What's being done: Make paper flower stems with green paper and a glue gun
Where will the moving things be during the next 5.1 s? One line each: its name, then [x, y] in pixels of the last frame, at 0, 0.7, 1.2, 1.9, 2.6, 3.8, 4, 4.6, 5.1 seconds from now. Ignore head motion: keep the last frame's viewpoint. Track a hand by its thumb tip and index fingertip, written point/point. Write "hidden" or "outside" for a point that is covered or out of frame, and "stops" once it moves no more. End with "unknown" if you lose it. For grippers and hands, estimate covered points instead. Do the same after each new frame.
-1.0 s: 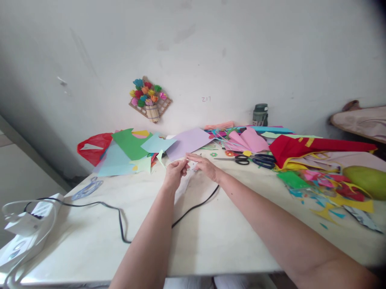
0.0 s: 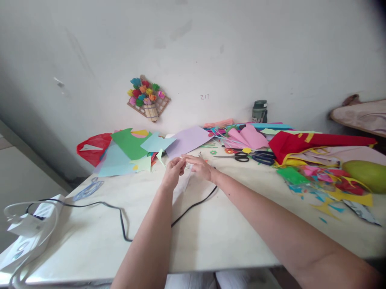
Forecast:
left hand: [185, 158]/[183, 165] [185, 159]/[183, 163] [190, 160]/[190, 159] unknown
right hand: [192, 167]/[181, 165] [196, 164]/[185, 158] [197, 162]/[186, 161] [193, 168]/[183, 169] [195, 167]/[190, 169] [196, 165]/[185, 157] stops

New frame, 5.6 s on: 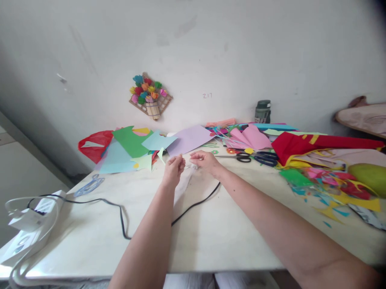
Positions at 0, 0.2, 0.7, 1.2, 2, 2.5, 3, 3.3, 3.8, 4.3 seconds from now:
white hot glue gun: [194, 167] [194, 167] [194, 167] [194, 167] [194, 167] [194, 167] [198, 164] [195, 146] [173, 141] [172, 141]
left hand: [183, 155]/[184, 160] [187, 157]/[187, 162] [195, 162]/[196, 167] [193, 160]/[196, 165] [190, 157]/[192, 159] [196, 159]/[197, 165] [183, 155]/[184, 163] [187, 157]/[189, 160] [184, 148]/[185, 153] [181, 146]/[183, 150]
right hand: [192, 160]/[190, 159] [196, 153]/[198, 160] [196, 156]/[197, 160] [196, 156]/[195, 161] [200, 158]/[193, 148] [197, 171]/[187, 151] [205, 166]/[208, 163] [203, 153]/[205, 153] [195, 157]/[190, 157] [212, 173]/[215, 166]

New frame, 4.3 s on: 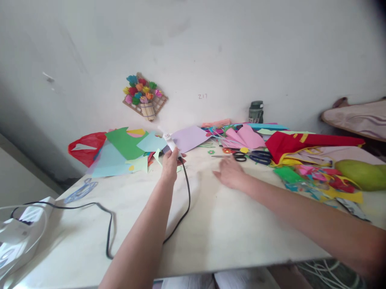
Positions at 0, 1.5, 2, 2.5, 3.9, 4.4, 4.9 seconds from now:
white hot glue gun: [170, 142] [185, 146] [188, 146] [187, 147] [198, 146] [194, 151] [177, 158]
light green paper scrap: [159, 160] [159, 160] [159, 160] [159, 160] [159, 160] [170, 167] [160, 144]
left hand: [178, 146]/[180, 151] [191, 152]/[193, 156] [194, 153]/[196, 157] [192, 154]/[195, 158] [202, 165]/[200, 166] [165, 169]/[161, 166] [151, 141]/[143, 140]
right hand: [210, 173]/[212, 165] [195, 168]/[194, 161] [201, 165]/[200, 164] [202, 159]/[200, 160] [199, 151]/[196, 153] [198, 158]/[195, 153] [186, 165]/[182, 159]

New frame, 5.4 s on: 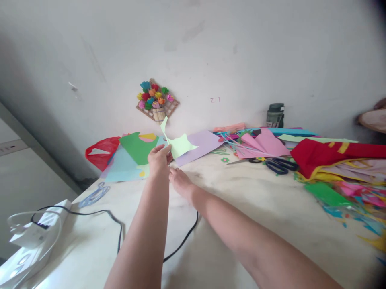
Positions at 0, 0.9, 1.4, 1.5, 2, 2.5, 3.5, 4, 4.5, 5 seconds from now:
white hot glue gun: [171, 170] [165, 178] stops
light green paper scrap: [180, 145] [215, 172] [210, 171] [213, 171] [217, 170] [217, 171] [216, 170] [213, 164] [199, 158] [198, 158]
black-handled scissors: [247, 160] [247, 160] [242, 166] [241, 168] [243, 171] [256, 156] [235, 167] [241, 167] [230, 179] [229, 184]
left hand: [171, 145]/[164, 145] [206, 170]/[201, 169] [200, 172]/[194, 170] [203, 168]/[196, 167] [209, 169]/[203, 165] [210, 171]/[206, 167] [209, 170]/[206, 167] [208, 169]/[206, 169] [194, 167]/[192, 166] [195, 167]/[193, 166]
right hand: [171, 178]/[168, 176] [249, 163]/[248, 160] unknown

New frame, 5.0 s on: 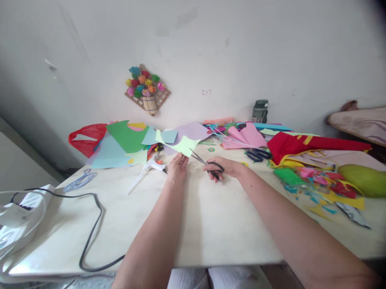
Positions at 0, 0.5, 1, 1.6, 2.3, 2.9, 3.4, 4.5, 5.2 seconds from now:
light green paper scrap: [185, 146] [190, 146] [191, 147] [191, 147] [191, 147] [189, 149] [189, 149] [192, 152] [191, 151]

